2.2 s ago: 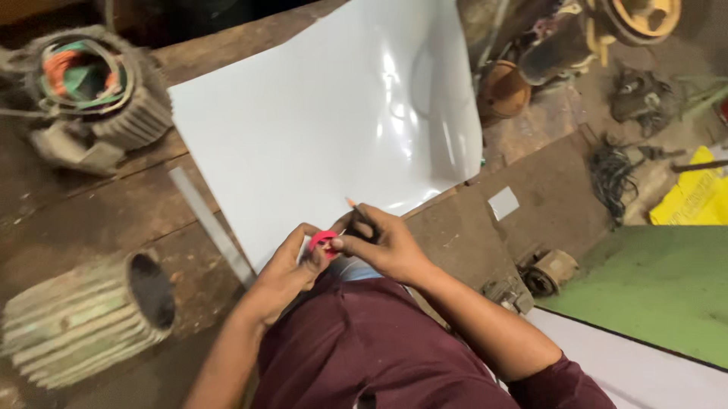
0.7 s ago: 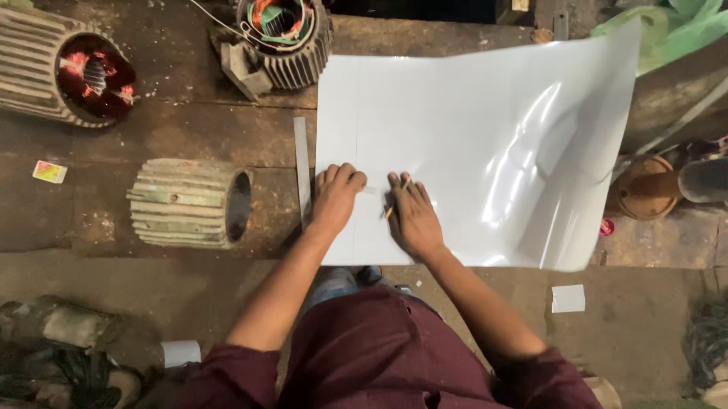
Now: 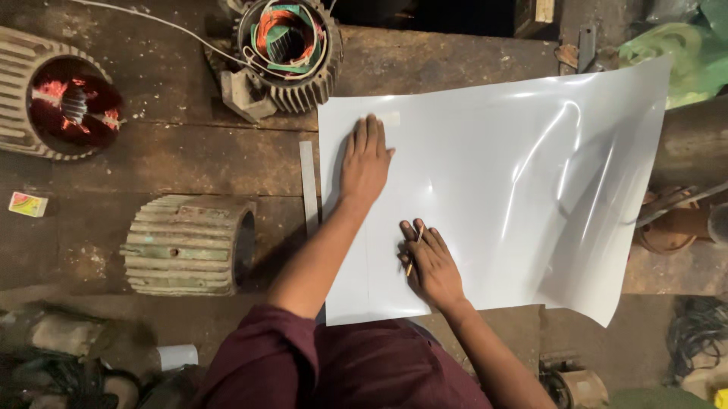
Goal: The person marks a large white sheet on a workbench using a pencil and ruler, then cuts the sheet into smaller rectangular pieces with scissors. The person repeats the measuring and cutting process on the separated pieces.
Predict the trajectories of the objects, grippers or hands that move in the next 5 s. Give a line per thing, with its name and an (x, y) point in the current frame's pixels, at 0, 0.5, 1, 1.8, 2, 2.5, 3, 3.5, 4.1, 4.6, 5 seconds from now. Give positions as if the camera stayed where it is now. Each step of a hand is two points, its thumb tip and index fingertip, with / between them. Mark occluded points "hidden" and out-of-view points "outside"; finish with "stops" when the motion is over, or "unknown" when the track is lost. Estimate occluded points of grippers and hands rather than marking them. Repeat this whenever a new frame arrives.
large white sheet: (483, 195) (487, 192) (488, 193) (490, 189) (492, 190) (488, 192) (481, 193) (482, 170) stops
pencil: (415, 251) (415, 250) (426, 235) (429, 111) (422, 109) (425, 109) (433, 265) (436, 234) (435, 236) (421, 181) (414, 178)
small white template strip: (387, 119) (389, 103) (389, 104) (401, 105) (400, 104) (401, 105) (388, 214) (383, 173) (382, 169) (397, 171) (393, 169)
left hand: (394, 148)/(378, 116) (389, 136)/(378, 104) (388, 136)/(379, 103) (390, 132)/(393, 93) (391, 134)/(393, 94) (389, 133)/(391, 95) (384, 247)/(379, 215) (385, 204)/(376, 172) (385, 202)/(375, 169) (387, 199)/(388, 162) (386, 201)/(388, 162)
right hand: (408, 254)/(408, 245) (409, 254)/(408, 245) (423, 236)/(417, 229) (420, 106)/(418, 101) (415, 106)/(414, 101) (417, 108)/(417, 101) (427, 262)/(426, 248) (431, 235)/(428, 219) (429, 235)/(427, 220) (413, 179)/(412, 172) (408, 174)/(407, 165)

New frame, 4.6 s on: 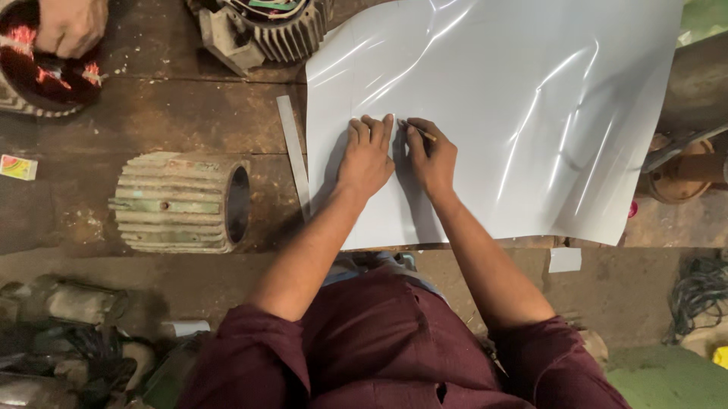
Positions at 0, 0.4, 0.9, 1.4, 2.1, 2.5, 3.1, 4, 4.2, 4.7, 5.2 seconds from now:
large white sheet: (483, 119) (483, 123) (488, 135) (486, 123) (493, 123) (495, 115) (499, 118) (494, 128) (495, 130) (499, 120) (490, 151)
pencil: (420, 131) (413, 127) (442, 213) (446, 178) (446, 180) (444, 182) (446, 187) (442, 221) (428, 240) (461, 179) (442, 202)
steel ruler: (295, 159) (295, 159) (295, 159) (295, 159) (295, 159) (295, 159) (295, 159) (295, 159) (295, 159) (297, 154) (356, 173)
small white template strip: (395, 123) (391, 121) (389, 209) (399, 218) (392, 216) (395, 216) (396, 215) (411, 218) (406, 221) (452, 163) (434, 179)
left hand: (385, 153)/(386, 113) (385, 156)/(385, 113) (388, 240)/(395, 214) (399, 250)/(406, 220) (405, 250)/(401, 219) (406, 249)/(402, 217) (409, 252)/(401, 215) (408, 252)/(404, 208) (409, 251)/(395, 218) (311, 178)/(283, 163) (377, 191)/(358, 194)
right hand: (411, 128)/(410, 122) (406, 122)/(405, 114) (436, 211)/(435, 198) (441, 177)/(440, 164) (439, 180)/(437, 166) (439, 181)/(437, 167) (434, 185)/(434, 176) (430, 217)/(429, 211) (420, 236)/(412, 220) (453, 189)/(462, 167) (430, 216)/(444, 191)

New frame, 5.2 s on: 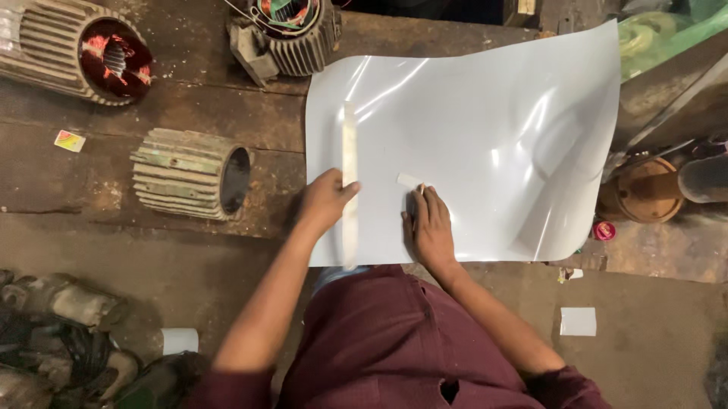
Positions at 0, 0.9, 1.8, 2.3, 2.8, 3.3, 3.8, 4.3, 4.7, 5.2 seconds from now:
large white sheet: (461, 157) (467, 157) (472, 157) (474, 155) (475, 156) (479, 153) (480, 150) (483, 150) (474, 148) (471, 119)
pencil: (417, 202) (427, 176) (432, 173) (432, 174) (433, 158) (418, 154) (407, 154) (408, 125) (425, 198) (421, 172)
steel ruler: (349, 185) (391, 131) (394, 126) (394, 126) (393, 128) (393, 128) (393, 128) (393, 128) (384, 165) (388, 187)
small white template strip: (411, 181) (417, 161) (424, 157) (425, 152) (418, 149) hidden hidden hidden (434, 175) (439, 157)
left hand: (357, 186)/(342, 189) (391, 133)/(392, 82) (387, 158)/(388, 85) (389, 156)/(388, 83) (390, 156)/(389, 83) (389, 156)/(388, 84) (388, 157)/(388, 84) (388, 159)/(389, 86) (382, 193)/(382, 120) (387, 213)/(379, 142)
right hand: (406, 215)/(419, 192) (402, 195)/(427, 172) (399, 197)/(432, 170) (403, 197)/(432, 166) (427, 154)/(425, 147) (410, 151)/(411, 143) (404, 153)/(403, 137) (405, 126)/(404, 111) (427, 208)/(417, 179) (403, 184)/(412, 157)

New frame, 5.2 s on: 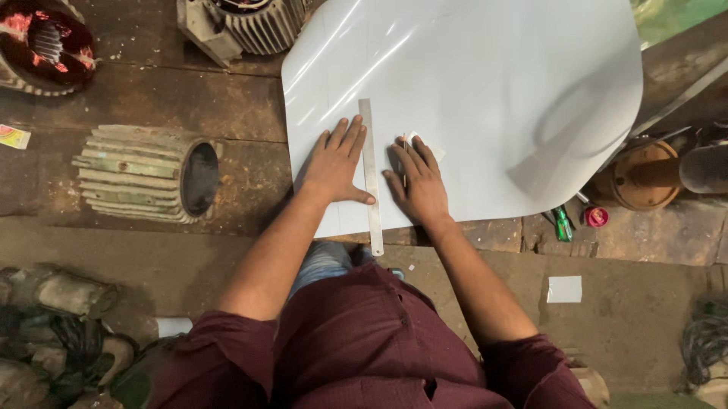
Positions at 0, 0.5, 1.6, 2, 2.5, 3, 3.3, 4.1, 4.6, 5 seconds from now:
large white sheet: (461, 102) (462, 108) (462, 110) (459, 112) (466, 117) (463, 114) (462, 112) (451, 115) (432, 107) (432, 107)
pencil: (406, 162) (410, 198) (411, 198) (406, 205) (409, 243) (398, 221) (382, 146) (404, 238) (398, 223) (393, 209)
steel ruler: (371, 177) (371, 179) (372, 178) (372, 176) (372, 176) (372, 175) (372, 174) (368, 178) (322, 182) (322, 182)
small white template strip: (425, 145) (436, 184) (437, 184) (408, 179) (396, 210) (386, 190) (382, 118) (384, 220) (369, 217) (351, 221)
right hand: (387, 175)/(396, 146) (379, 232)/(407, 179) (381, 233)/(408, 181) (401, 205)/(401, 190) (400, 243)/(395, 237) (394, 219)/(393, 207) (378, 144)/(374, 127) (396, 236)/(395, 226) (390, 206)/(387, 202) (378, 207)/(382, 198)

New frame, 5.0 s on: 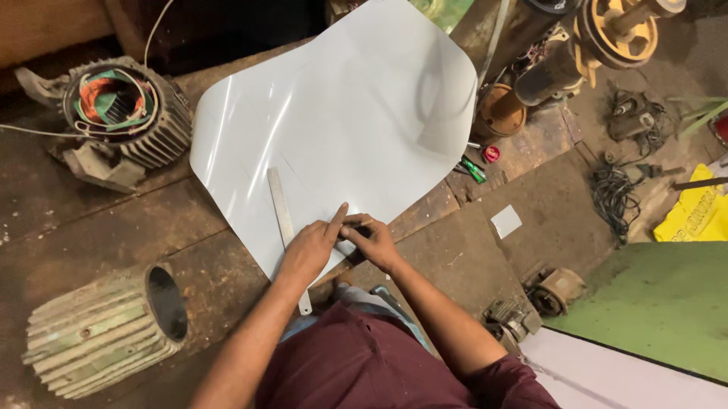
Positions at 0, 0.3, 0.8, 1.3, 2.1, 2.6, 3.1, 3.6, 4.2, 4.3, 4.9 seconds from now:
large white sheet: (341, 131) (341, 131) (340, 130) (308, 145) (343, 138) (341, 140) (343, 151) (365, 145) (353, 147) (351, 143) (339, 152)
pencil: (355, 225) (324, 228) (317, 236) (300, 243) (350, 253) (353, 256) (253, 236) (306, 236) (295, 218) (293, 213) (284, 224)
steel ruler: (288, 239) (290, 243) (286, 243) (272, 224) (288, 240) (289, 240) (220, 275) (212, 294) stops
brass-handled scissors: hidden hidden hidden (426, 75) hidden hidden hidden hidden (517, 217) (494, 222) (387, 284)
left hand: (328, 238)/(341, 207) (315, 237)/(306, 237) (307, 240)/(301, 234) (299, 246)/(295, 238) (339, 251)/(337, 240) (333, 259)/(334, 249) (245, 254)/(242, 250) (311, 239)/(290, 243) (302, 222)/(278, 202) (298, 217)/(275, 195) (289, 229)/(265, 206)
right hand: (343, 230)/(341, 222) (342, 245)/(344, 227) (432, 173)/(471, 165) (334, 198)/(331, 179) (391, 84)/(391, 84) (391, 89)/(392, 84) (394, 87)/(396, 77) (431, 117)/(435, 102) (506, 223)/(500, 223) (484, 221)/(477, 225) (409, 299)/(396, 285)

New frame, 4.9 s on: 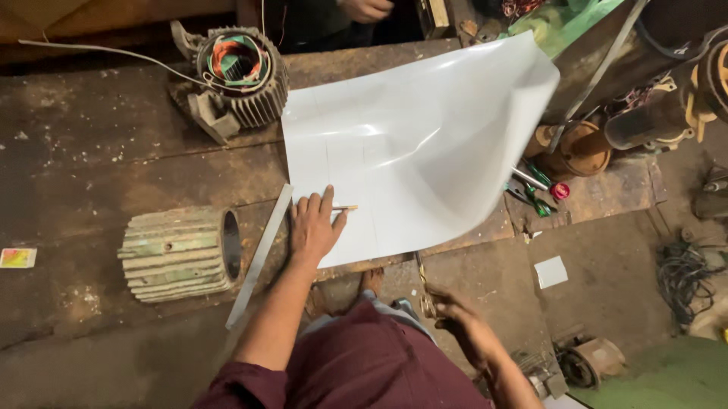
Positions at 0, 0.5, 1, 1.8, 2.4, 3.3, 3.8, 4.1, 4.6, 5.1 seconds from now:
large white sheet: (409, 153) (431, 163) (436, 157) (440, 152) (436, 156) (439, 170) (437, 182) (443, 189) (442, 185) (441, 178)
pencil: (341, 208) (356, 221) (346, 199) (341, 194) (339, 200) stops
brass-handled scissors: (425, 290) (430, 323) (436, 308) (445, 281) (433, 285) (398, 301) (384, 290) (386, 292) (384, 274) (382, 264)
left hand: (344, 214)/(329, 187) (359, 228)/(343, 197) (349, 203)/(333, 182) (336, 204)/(326, 181) (325, 197)/(324, 179) (328, 211)/(325, 197) stops
right hand: (443, 312)/(432, 295) (435, 358)/(447, 370) (427, 322)/(435, 331) (434, 283)/(441, 288) (432, 312)/(432, 310) (409, 332)/(405, 330) (381, 319)/(384, 334) (382, 322)/(390, 338) (383, 303)/(385, 320) (381, 291)/(376, 303)

